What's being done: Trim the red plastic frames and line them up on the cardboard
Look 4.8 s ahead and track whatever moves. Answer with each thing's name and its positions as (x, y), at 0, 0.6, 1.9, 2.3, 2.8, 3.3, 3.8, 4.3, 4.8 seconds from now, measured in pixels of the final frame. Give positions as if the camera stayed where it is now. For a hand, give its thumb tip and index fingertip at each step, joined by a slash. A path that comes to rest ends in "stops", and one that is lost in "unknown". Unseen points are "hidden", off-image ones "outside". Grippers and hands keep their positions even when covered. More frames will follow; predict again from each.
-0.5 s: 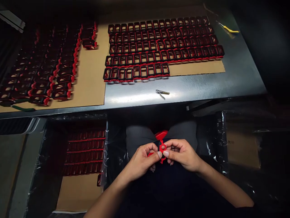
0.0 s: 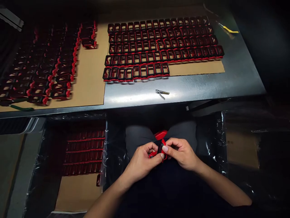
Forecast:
red and black plastic frame: (164, 150) (160, 148) (162, 147) (163, 150) (164, 154) (164, 147) (155, 154) (159, 158) (160, 160)
red and black plastic frame: (153, 154) (150, 153) (153, 156) (152, 160) (153, 160) (153, 152) (147, 158) (150, 164) (150, 165)
left hand: (164, 153)/(158, 156) (165, 156)/(157, 140) (161, 153)/(150, 142) (158, 155)/(148, 152) (170, 170)/(147, 141) (165, 156)/(150, 128) (163, 163)/(149, 143) (162, 160)/(156, 149) (163, 163)/(158, 152)
right hand: (162, 149)/(163, 153) (163, 153)/(159, 155) (158, 155)/(158, 146) (164, 157)/(159, 150) (167, 150)/(158, 150) (163, 145)/(159, 143) (161, 154)/(155, 150) (161, 155)/(157, 159) (163, 157)/(160, 164)

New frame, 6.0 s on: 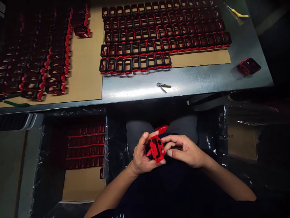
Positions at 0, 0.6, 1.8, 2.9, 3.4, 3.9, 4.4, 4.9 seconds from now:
red and black plastic frame: (157, 149) (154, 147) (103, 176) (93, 177) stops
red and black plastic frame: (149, 151) (148, 151) hidden (163, 138) (161, 142) (161, 144) (160, 141) (160, 140)
left hand: (165, 165)/(148, 133) (164, 161)/(150, 133) (99, 173)/(100, 175) (158, 129)/(162, 124) (158, 145)/(160, 128) (160, 153)/(158, 127) (159, 150)/(157, 125) (165, 151)/(156, 127)
right hand: (166, 153)/(157, 144) (162, 155)/(157, 145) (147, 142)/(149, 138) (161, 150)/(166, 143) (161, 157)/(164, 146) (162, 158)/(163, 147) (164, 143)/(163, 149) (163, 151)/(160, 151)

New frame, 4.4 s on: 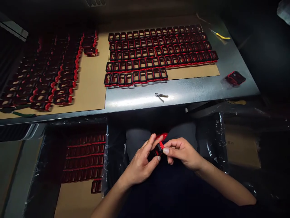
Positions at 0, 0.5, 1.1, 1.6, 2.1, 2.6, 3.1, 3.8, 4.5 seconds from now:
red and black plastic frame: (159, 148) (159, 147) (159, 149) (159, 151) (162, 156) (161, 153) stops
left hand: (158, 157)/(156, 133) (164, 158)/(155, 134) (160, 156)/(143, 140) (159, 153)/(146, 155) (165, 163)/(150, 149) (170, 171)/(144, 133) (168, 168)/(144, 135) (158, 155)/(160, 142) (155, 148)/(160, 143)
right hand: (163, 150)/(162, 156) (162, 158)/(159, 158) (161, 156)/(159, 145) (159, 157)/(158, 150) (165, 154)/(159, 149) (165, 152)/(158, 151) (164, 152)/(158, 149) (162, 157)/(159, 150) (160, 157)/(158, 150)

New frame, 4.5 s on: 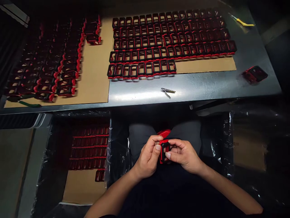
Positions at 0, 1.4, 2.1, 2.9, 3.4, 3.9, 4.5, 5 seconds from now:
red and black plastic frame: (164, 152) (168, 152) (158, 144) (162, 149) (160, 146) (164, 148) (161, 148) (162, 150)
left hand: (159, 146)/(164, 141) (165, 165)/(165, 155) (165, 154)/(157, 153) (171, 163)/(158, 146) (168, 159)/(157, 132) (169, 160)/(160, 135) (165, 166)/(157, 139) (167, 165)/(157, 144)
right hand: (164, 156)/(161, 148) (164, 140)/(163, 149) (164, 145)/(158, 144) (171, 132)/(167, 150) (169, 147)/(168, 151) (166, 150)/(163, 148) (172, 146)/(167, 140) (167, 151)/(163, 146)

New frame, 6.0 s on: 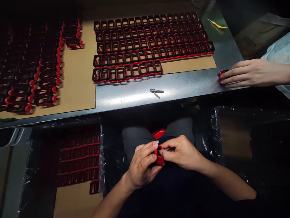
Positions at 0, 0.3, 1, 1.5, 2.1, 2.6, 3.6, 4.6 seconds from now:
red and black plastic frame: (159, 156) (160, 157) (156, 154) (156, 153) (157, 149) (156, 147) hidden hidden
left hand: (162, 163)/(159, 157) (163, 164)/(160, 157) (162, 166)/(149, 149) (161, 165)/(148, 147) (161, 163)/(147, 137) (160, 160)/(147, 135) (100, 172)/(96, 167) unknown
right hand: (160, 153)/(157, 158) (161, 155)/(158, 160) (166, 146)/(161, 145) (162, 158)/(159, 157) (164, 158)/(156, 155) (161, 157)/(156, 152) (144, 156)/(139, 147) (211, 84)/(226, 73)

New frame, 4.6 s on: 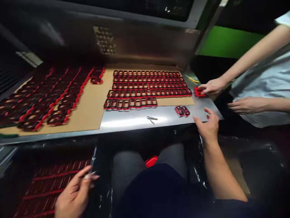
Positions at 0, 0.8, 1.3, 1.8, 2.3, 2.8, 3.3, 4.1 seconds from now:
red and black plastic frame: (179, 111) (145, 175) (146, 183) (146, 185) (141, 186) (141, 177) (141, 180) (140, 180)
red and black plastic frame: (185, 111) (150, 168) (152, 168) (152, 168) (150, 168) (150, 172) (150, 174) (149, 167)
right hand: (192, 116)/(202, 110) (147, 186)/(146, 152) (149, 179)/(147, 155) (151, 176)/(148, 155) (146, 187)/(144, 154) (148, 187)/(144, 157) (157, 168)/(151, 174) (152, 180)/(149, 183)

